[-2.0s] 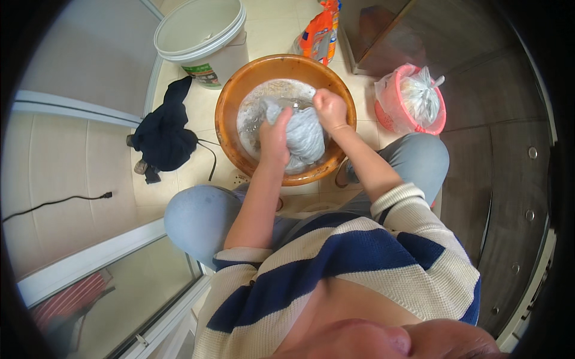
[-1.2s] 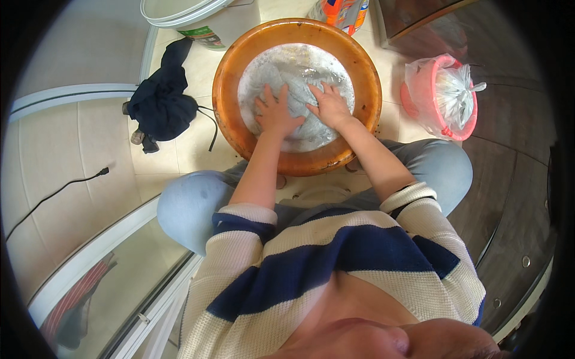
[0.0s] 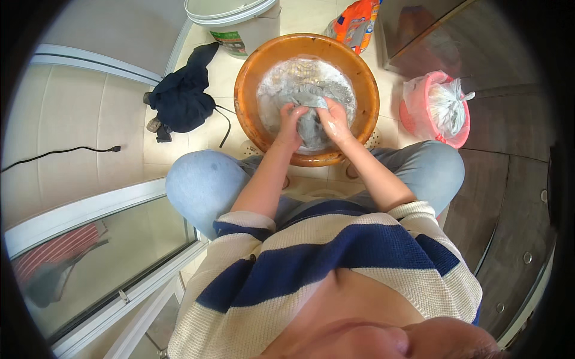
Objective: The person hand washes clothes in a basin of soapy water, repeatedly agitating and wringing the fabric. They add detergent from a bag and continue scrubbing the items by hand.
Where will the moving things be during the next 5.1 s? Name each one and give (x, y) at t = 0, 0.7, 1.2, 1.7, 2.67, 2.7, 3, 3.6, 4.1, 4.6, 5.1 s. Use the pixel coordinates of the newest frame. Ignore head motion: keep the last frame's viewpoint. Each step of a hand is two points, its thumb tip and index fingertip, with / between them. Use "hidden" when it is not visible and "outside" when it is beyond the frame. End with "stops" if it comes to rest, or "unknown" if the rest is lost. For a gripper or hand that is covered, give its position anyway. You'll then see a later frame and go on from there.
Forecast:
light gray garment: (309, 112) (312, 108) (306, 98) (318, 102) (330, 103) (330, 103) (326, 97) (299, 109) (322, 108) (337, 85) (315, 113)
left hand: (299, 103)/(302, 104) (303, 88)/(311, 88) (311, 90)/(316, 91) (290, 88)/(289, 92) (324, 112)/(316, 91) (328, 112)/(322, 92) (299, 78)/(300, 88) (320, 92)/(327, 95) (336, 96)/(329, 82) (298, 75)/(294, 62) (321, 103)/(321, 86)
right hand: (316, 106)/(311, 106) (316, 95)/(317, 91) (319, 104)/(327, 82) (336, 87)/(340, 79) (370, 69)/(357, 71) (369, 68)/(356, 69) (376, 61)/(365, 63) (324, 82)/(333, 86) (331, 97)/(336, 88) (424, 54)/(428, 43) (322, 114)/(325, 92)

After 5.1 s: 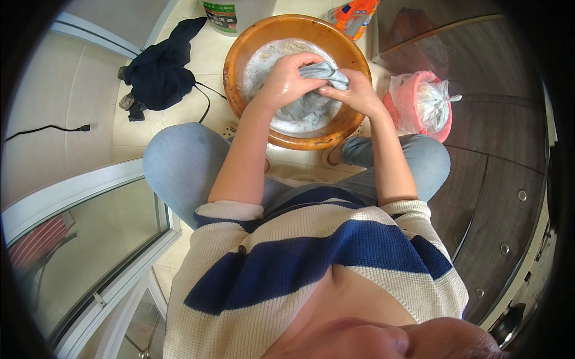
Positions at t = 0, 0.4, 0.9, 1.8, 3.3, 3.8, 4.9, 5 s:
light gray garment: (314, 92) (329, 88) (349, 64) (301, 98) (308, 92) (301, 105) (323, 54) (330, 43)
left hand: (324, 83)/(325, 66) (291, 78)/(289, 69) (310, 26)/(303, 25) (291, 93)/(283, 83) (282, 69)/(277, 74) (295, 92)/(287, 85) (294, 33)/(280, 21) (298, 16)/(284, 6)
right hand: (322, 95)/(325, 74) (366, 73)/(370, 69) (429, 48)/(427, 42) (302, 87)/(307, 77) (341, 64)/(344, 68) (305, 88)/(314, 81) (385, 17)/(378, 12) (405, 10)/(394, 4)

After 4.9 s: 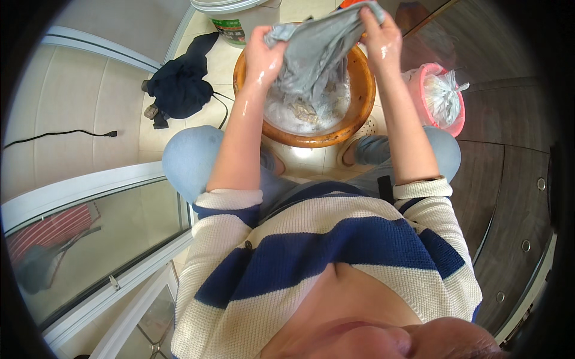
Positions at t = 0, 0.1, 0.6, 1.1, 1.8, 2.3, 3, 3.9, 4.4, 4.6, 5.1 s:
light gray garment: (314, 56) (315, 44) (309, 90) (303, 92) (317, 92) (326, 88) (295, 87) (314, 97) (309, 106) (313, 115) (311, 106)
left hand: (287, 40)/(273, 31) (283, 24)/(271, 18) (334, 124)/(331, 111) (290, 81)/(310, 77) (307, 73)/(299, 74) (303, 96)/(313, 106) (297, 86)/(305, 82) (309, 104)/(295, 86) (309, 109)/(295, 90) (304, 105)/(293, 97) (300, 100)/(293, 98)
right hand: (361, 10)/(356, 7) outside (328, 92)/(325, 92) (279, 127)/(280, 114) (330, 80)/(330, 79) (344, 67)/(349, 62) (294, 102)/(296, 82) (324, 95)/(337, 74) (311, 94)/(320, 86) (313, 93)/(320, 88) (314, 99)/(321, 86)

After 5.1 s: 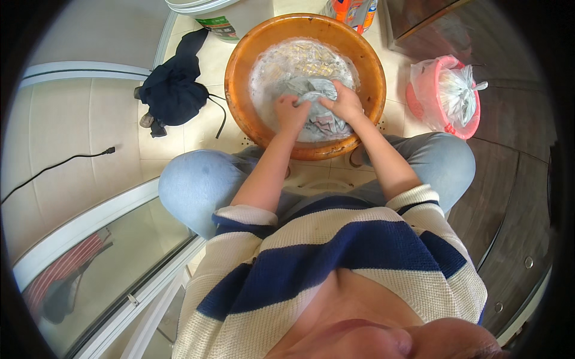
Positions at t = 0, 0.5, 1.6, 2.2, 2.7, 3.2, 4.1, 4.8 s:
light gray garment: (315, 108) (294, 98) (317, 98) (315, 104) (309, 102) (313, 113) (306, 108) (315, 98)
left hand: (304, 102)/(296, 98) (288, 82)/(306, 78) (266, 74)/(266, 74) (296, 77)/(295, 83) (303, 103)/(276, 81) (305, 102)/(290, 88) (286, 78)/(306, 84) (293, 80)/(283, 79)
right hand: (318, 101)/(325, 84) (285, 120)/(283, 99) (381, 66)/(372, 65) (328, 68)/(335, 70) (324, 86)/(331, 68) (310, 91)/(310, 78) (297, 113)/(302, 100) (352, 72)/(359, 75)

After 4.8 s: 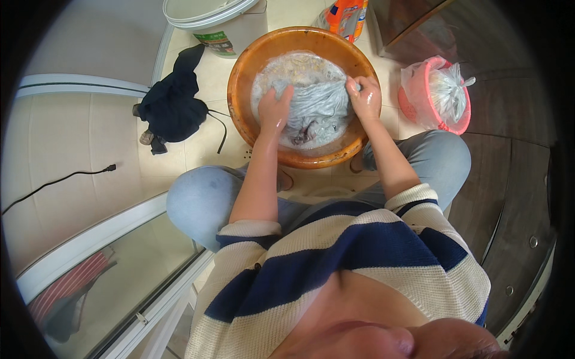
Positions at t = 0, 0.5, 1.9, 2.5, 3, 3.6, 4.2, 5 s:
light gray garment: (314, 108) (314, 103) (315, 112) (312, 111) (312, 108) (315, 116) (316, 111) (308, 118)
left hand: (293, 92)/(282, 92) (310, 122)/(301, 108) (289, 87)/(307, 88) (307, 69)/(309, 69) (293, 68)/(297, 69) (302, 80)/(308, 79) (293, 77)/(302, 78) (305, 127)/(292, 104)
right hand: (348, 81)/(354, 84) (317, 117)/(312, 98) (287, 125)/(294, 115) (320, 114)/(327, 93) (340, 82)/(338, 80) (310, 79)/(319, 71) (324, 76)/(333, 76) (310, 120)/(310, 93)

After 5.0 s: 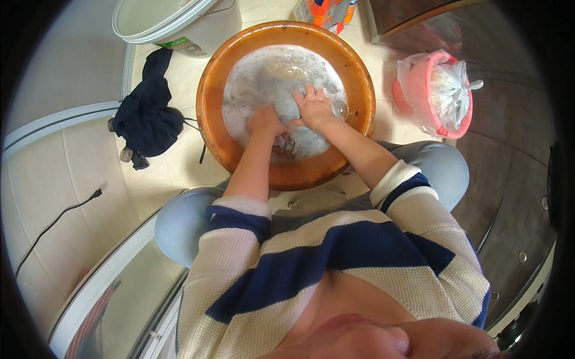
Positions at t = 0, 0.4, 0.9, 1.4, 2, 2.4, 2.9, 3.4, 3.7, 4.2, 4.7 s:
light gray garment: (293, 121) (292, 119) (288, 125) (277, 125) (293, 107) (289, 122) (287, 120) (286, 99) (283, 98) (288, 112) (290, 114)
left hand: (289, 131)/(274, 105) (285, 120)/(270, 110) (258, 107)/(262, 102) (261, 102)/(274, 92) (292, 135)/(272, 90) (285, 120)/(273, 89) (289, 124)/(280, 106) (267, 80)/(271, 60) (267, 71)/(248, 68) (246, 68)/(246, 72) (249, 65)/(275, 59)
right hand: (295, 124)/(293, 92) (297, 107)/(299, 92) (300, 128)/(293, 116) (281, 120)/(276, 104) (311, 130)/(302, 89) (308, 116)/(299, 97) (303, 120)/(298, 85) (317, 63)/(289, 66) (288, 101)/(271, 101) (298, 106)/(284, 106) (315, 114)/(285, 118)

